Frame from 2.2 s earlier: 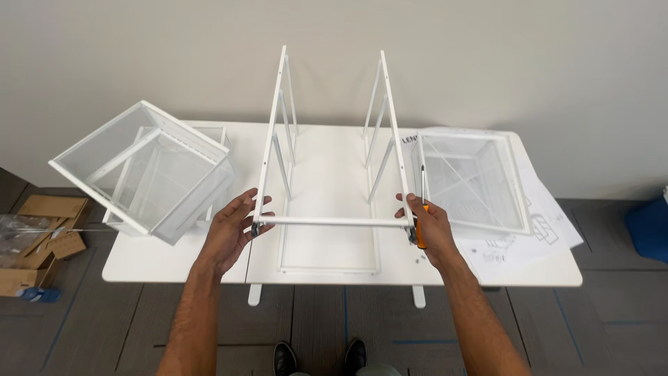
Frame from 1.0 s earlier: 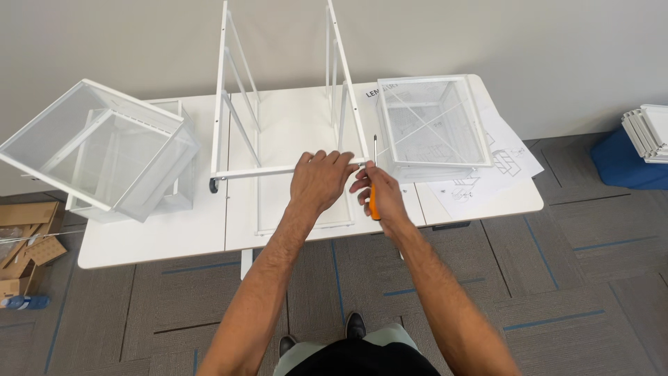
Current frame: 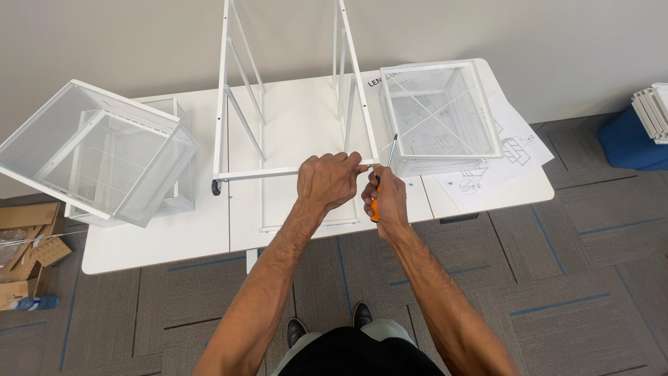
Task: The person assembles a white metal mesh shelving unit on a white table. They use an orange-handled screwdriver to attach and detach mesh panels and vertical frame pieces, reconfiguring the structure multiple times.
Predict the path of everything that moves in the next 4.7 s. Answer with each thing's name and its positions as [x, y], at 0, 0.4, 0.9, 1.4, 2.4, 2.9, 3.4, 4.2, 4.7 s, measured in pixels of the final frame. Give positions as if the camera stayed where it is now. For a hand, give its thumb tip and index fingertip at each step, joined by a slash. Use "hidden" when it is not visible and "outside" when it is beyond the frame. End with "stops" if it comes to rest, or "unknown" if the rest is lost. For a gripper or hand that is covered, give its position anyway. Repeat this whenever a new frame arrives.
white metal shelf frame: [295, 119] [295, 117] [281, 109] [268, 118] [276, 103] [292, 123] [292, 122] [298, 120] [296, 114]
orange-handled screwdriver: [382, 184] [381, 184] [395, 228] [430, 223] [384, 233] [258, 208] [235, 191] [235, 191] [242, 236]
black caster wheel: hidden hidden [385, 223] [423, 216] [425, 200] stops
left hand: [359, 165]/[349, 170] [358, 163]/[350, 166] [352, 148]/[341, 150] [345, 155]/[333, 152] [212, 140]/[217, 128] [226, 136]/[243, 147] [223, 130]/[237, 144] [234, 124]/[243, 145] [223, 114]/[234, 134]
right hand: [375, 167]/[373, 184] [374, 168]/[372, 186] [375, 224]/[378, 226] [415, 219]/[419, 218] [376, 229]/[377, 221] [229, 200]/[233, 197] [220, 177]/[224, 199] [224, 180]/[224, 200] [228, 221]/[228, 242]

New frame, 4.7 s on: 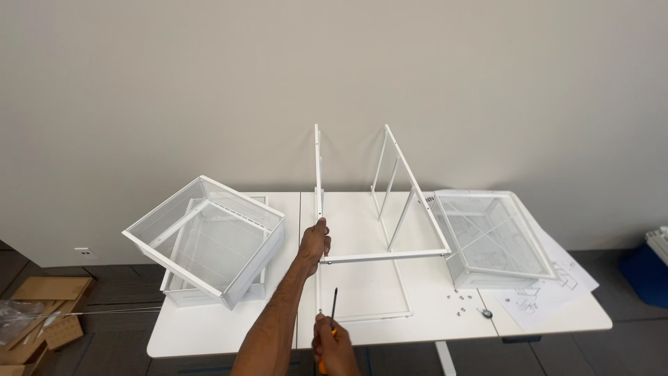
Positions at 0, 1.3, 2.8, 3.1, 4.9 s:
white metal shelf frame: [365, 222] [338, 233] [361, 228] [358, 228] [359, 221]
orange-handled screwdriver: [330, 330] [480, 325] hidden [441, 297] hidden
left hand: [320, 217]/[325, 234] [353, 328]/[357, 334] [422, 263]/[419, 257] [415, 260]/[414, 256] [407, 256]/[410, 255]
right hand: [318, 313]/[315, 335] [465, 328]/[471, 326] unknown

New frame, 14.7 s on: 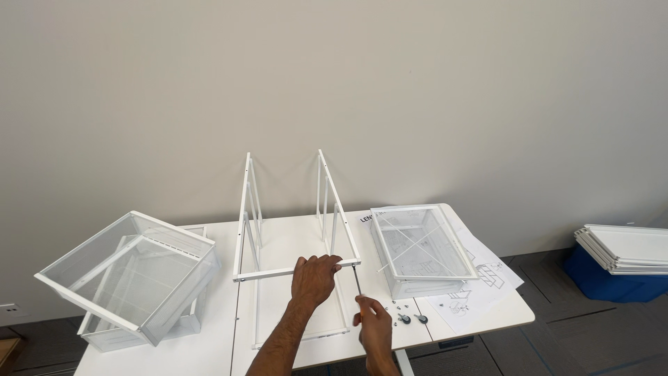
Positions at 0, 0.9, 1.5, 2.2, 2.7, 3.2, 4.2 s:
orange-handled screwdriver: [361, 298] [364, 301] [362, 303] [361, 305] [363, 312] [378, 355] [408, 355]
small metal screw: [354, 266] [354, 267] [355, 268] [355, 268] [355, 272] [372, 313] [389, 331]
right hand: [361, 297]/[353, 301] [363, 300]/[362, 301] [361, 299]/[358, 305] [363, 303]/[355, 307] [365, 311]/[355, 312] [380, 353]/[371, 352] [408, 357]/[408, 363]

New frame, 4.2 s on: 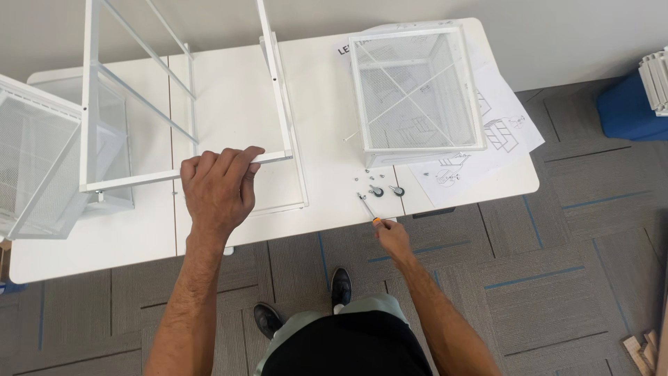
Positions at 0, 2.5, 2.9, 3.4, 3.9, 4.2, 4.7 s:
white metal shelf frame: [198, 104] [165, 119] stops
orange-handled screwdriver: [377, 220] [168, 218] [172, 215] [165, 213] [170, 215] [174, 212] [174, 211]
small metal screw: [100, 195] [76, 201] [90, 203] [80, 205] [82, 203] [92, 200] [92, 198]
left hand: [259, 162]/[257, 151] [107, 144]/[137, 150] stops
right hand: [376, 224]/[376, 225] [172, 221]/[165, 240] [174, 218]/[170, 236] [171, 217]/[166, 236] [173, 218]/[169, 239] [177, 213]/[173, 234] [177, 213]/[172, 233]

